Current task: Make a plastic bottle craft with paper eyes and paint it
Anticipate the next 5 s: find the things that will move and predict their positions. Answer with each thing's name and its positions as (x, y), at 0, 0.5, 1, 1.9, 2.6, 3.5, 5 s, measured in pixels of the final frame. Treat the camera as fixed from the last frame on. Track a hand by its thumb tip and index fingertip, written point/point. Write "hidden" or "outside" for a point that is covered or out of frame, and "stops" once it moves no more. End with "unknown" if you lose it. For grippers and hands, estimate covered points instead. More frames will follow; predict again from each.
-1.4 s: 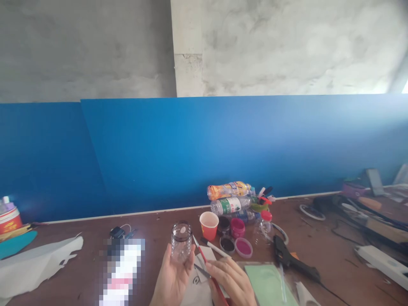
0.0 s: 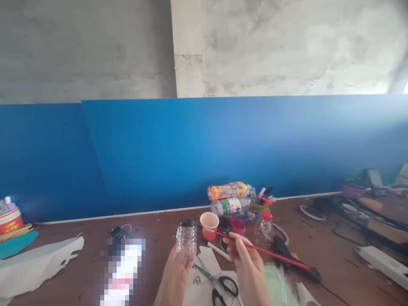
clear cut plastic bottle with paper eyes: (186, 240) (193, 244) (191, 244) (195, 246) (191, 249) (195, 249) (190, 242)
red paintbrush: (255, 247) (244, 242) (250, 244) (241, 238) (245, 237) (241, 240) (252, 239)
left hand: (181, 250)/(181, 237) (193, 253)/(190, 244) (195, 250)/(187, 244) (184, 255)/(194, 246) (183, 252)/(199, 253) (186, 252)/(200, 252) (188, 253)/(187, 242)
right hand: (237, 242)/(230, 236) (234, 238)/(227, 235) (236, 239)/(229, 234) (235, 234)/(229, 233) (238, 231)/(235, 232) (234, 236)/(228, 237) (242, 234)/(239, 236)

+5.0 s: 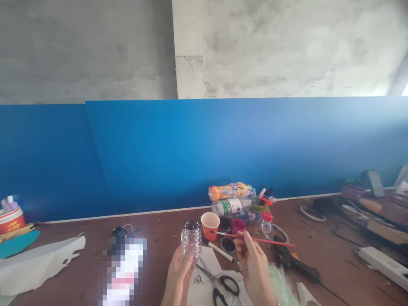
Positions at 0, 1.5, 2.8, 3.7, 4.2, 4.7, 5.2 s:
clear cut plastic bottle with paper eyes: (191, 241) (194, 246) stops
red paintbrush: (252, 239) (244, 238) (263, 250) (261, 250) (259, 248) stops
left hand: (189, 252)/(188, 241) (197, 259)/(184, 245) (192, 262)/(184, 245) (197, 262)/(185, 245) (199, 262)/(186, 248) (200, 262)/(187, 249) (198, 258)/(186, 249)
right hand: (243, 233)/(240, 236) (239, 234)/(235, 234) (244, 242)/(240, 242) (241, 243)/(237, 240) stops

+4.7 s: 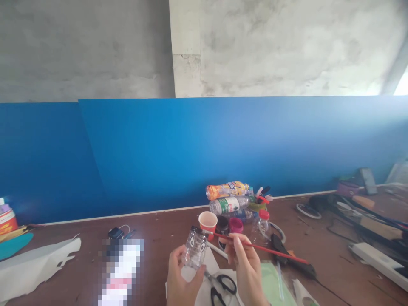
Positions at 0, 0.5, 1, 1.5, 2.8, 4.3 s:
red paintbrush: (256, 247) (255, 245) (252, 250) (255, 259) (248, 246) (242, 240)
right hand: (236, 239)/(231, 238) (237, 239)/(231, 237) (236, 237)/(239, 249) (230, 243)/(234, 256) (234, 236)/(236, 246) (234, 234)/(235, 238)

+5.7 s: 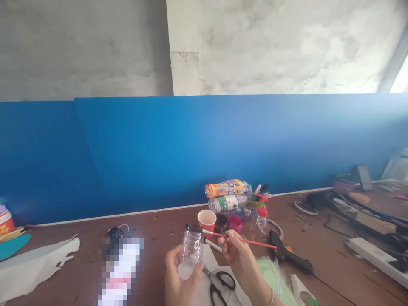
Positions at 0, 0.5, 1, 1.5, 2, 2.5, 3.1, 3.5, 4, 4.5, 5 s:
clear cut plastic bottle with paper eyes: (192, 247) (191, 246) (194, 244) (194, 245) (194, 245) (194, 245) (194, 244) (194, 245) (193, 246) (186, 247) (187, 240)
left hand: (197, 260)/(182, 249) (196, 257)/(183, 249) (190, 253)/(193, 247) (198, 257)/(189, 248) (198, 257)/(189, 248) (196, 259)/(190, 248) (193, 255)/(192, 247) (189, 256)/(194, 245) (183, 253)/(192, 246) (175, 249)/(191, 248) (179, 248)/(185, 238)
right hand: (228, 232)/(229, 239) (232, 231)/(230, 236) (233, 228)/(229, 232) (229, 233)/(223, 232) (229, 232)/(223, 232) (231, 232)/(225, 232) (232, 232)/(227, 231) (232, 230)/(227, 230) (233, 231)/(228, 230) (234, 229)/(229, 229) (236, 228)/(233, 230)

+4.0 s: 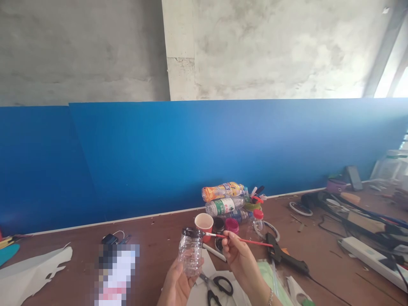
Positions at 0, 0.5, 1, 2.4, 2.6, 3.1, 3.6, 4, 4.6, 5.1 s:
clear cut plastic bottle with paper eyes: (190, 251) (183, 252) (184, 245) (186, 247) (187, 246) (191, 250) (190, 248) (191, 245) (191, 248) (192, 249)
red paintbrush: (237, 239) (238, 239) (238, 238) (255, 236) (258, 250) (259, 259) (251, 253) (253, 257) (258, 262) (256, 264)
left hand: (179, 259)/(189, 252) (172, 255)/(188, 253) (176, 254)/(181, 243) (182, 262)/(180, 249) (181, 264)/(185, 250) (182, 267)/(195, 258) (187, 267)/(191, 252) (188, 266)/(192, 252) (187, 269)/(199, 264) (187, 272)/(201, 269)
right hand: (230, 234)/(225, 234) (231, 232)/(226, 233) (233, 231)/(230, 233) (231, 222)/(226, 227) (230, 235)/(222, 240) (231, 241)/(224, 244) (239, 241)/(230, 240) (236, 244)/(229, 243) (234, 245)/(225, 247) (228, 245)/(220, 251)

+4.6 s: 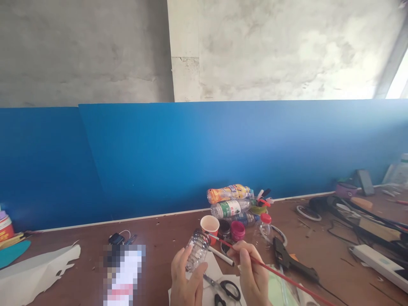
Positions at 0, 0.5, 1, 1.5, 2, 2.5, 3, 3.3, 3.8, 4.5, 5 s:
left hand: (193, 272)/(206, 266) (194, 274)/(208, 272) (193, 274)/(208, 270) (192, 271)/(206, 267) (194, 269)/(203, 263) (193, 273)/(207, 268) (195, 274)/(209, 269) (193, 273)/(207, 269) (194, 271)/(205, 266) (196, 269)/(201, 260) (194, 268)/(197, 257)
right hand: (242, 250)/(233, 251) (236, 249)/(228, 255) (235, 250)/(227, 255) (235, 251)/(227, 256) (235, 251)/(227, 256) (240, 244)/(230, 241) (235, 247)/(227, 243) stops

